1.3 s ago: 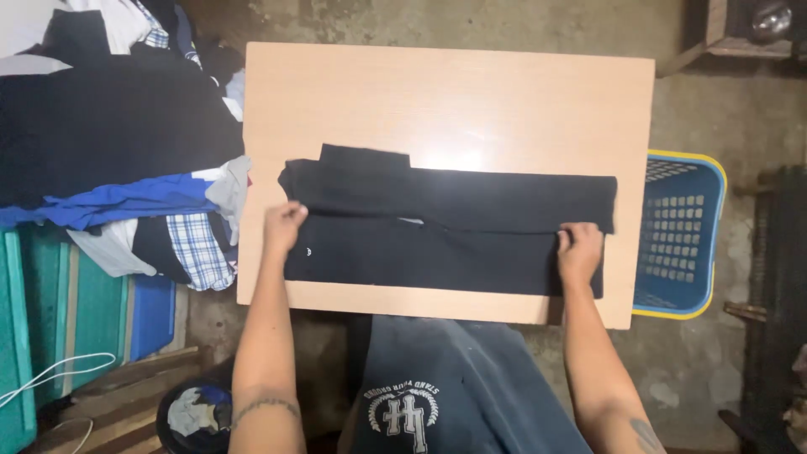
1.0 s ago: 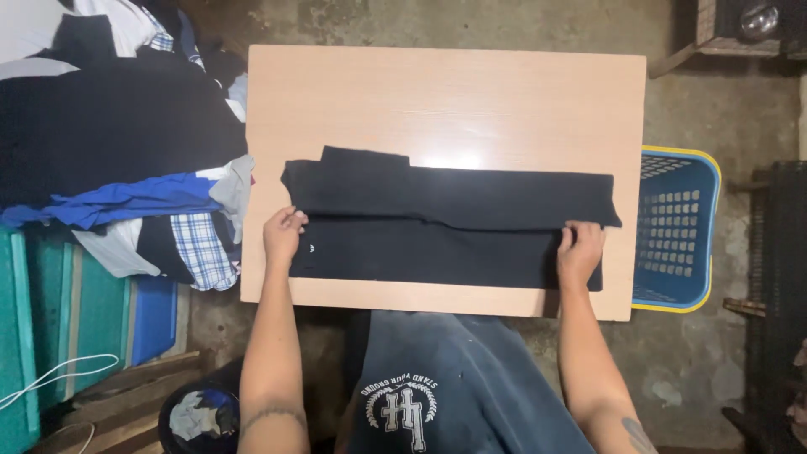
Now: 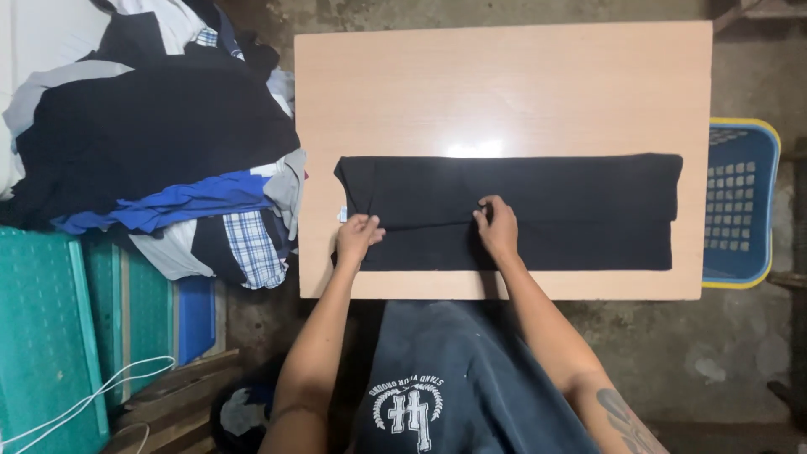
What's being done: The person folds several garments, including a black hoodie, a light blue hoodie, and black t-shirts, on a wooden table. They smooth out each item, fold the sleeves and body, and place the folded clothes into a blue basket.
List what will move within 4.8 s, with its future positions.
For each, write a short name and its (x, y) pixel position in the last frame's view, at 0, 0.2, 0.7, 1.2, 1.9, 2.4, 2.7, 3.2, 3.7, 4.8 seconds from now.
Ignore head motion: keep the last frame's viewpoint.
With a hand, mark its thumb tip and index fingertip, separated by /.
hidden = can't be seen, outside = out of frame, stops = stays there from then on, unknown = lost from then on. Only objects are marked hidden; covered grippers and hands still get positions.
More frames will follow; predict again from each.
black t-shirt with red print: (504, 212) (504, 211) (475, 212) (469, 214) (446, 205) (435, 207) (434, 206) (424, 206) (502, 215) (602, 166)
left hand: (376, 218)/(376, 221) (371, 221)/(366, 221) (474, 226)/(480, 212) (489, 235)/(497, 211) (406, 188)/(419, 179) (374, 211)/(356, 188) (367, 211)/(351, 188) (477, 221)/(452, 190) (560, 230)/(548, 185) (562, 208)/(579, 191)
right hand: (475, 214)/(483, 203) (482, 219)/(485, 207) (642, 210)/(660, 213) (629, 205)/(644, 205) (436, 215)/(436, 192) (481, 231)/(483, 222) (495, 234)/(514, 220) (483, 243)/(491, 218) (564, 227)/(550, 214) (638, 215)/(638, 194)

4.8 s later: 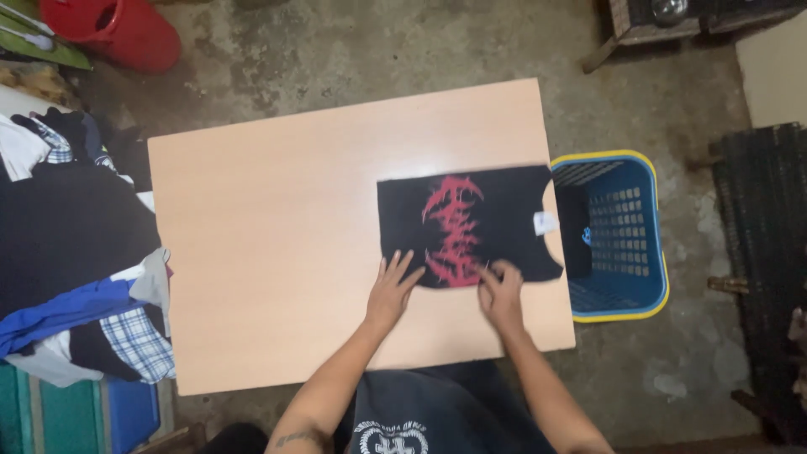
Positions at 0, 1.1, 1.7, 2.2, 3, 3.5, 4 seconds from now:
black t-shirt with red print: (467, 227) (492, 145) stops
black t-shirt with white logo: (69, 233) (69, 233) (69, 233) (13, 278) (361, 298) (372, 305) (359, 310)
left hand: (411, 287)/(423, 269) (274, 304)/(279, 292) (63, 305)/(81, 308) (11, 328)/(3, 330) (243, 283)/(248, 281) (314, 385)/(309, 368) (331, 352)/(327, 345)
right hand: (483, 286)/(477, 267) (290, 302)/(280, 283) (72, 307)/(61, 293) (45, 299)/(31, 289) (415, 261)/(418, 252) (400, 381)/(407, 354) (411, 344)/(415, 338)

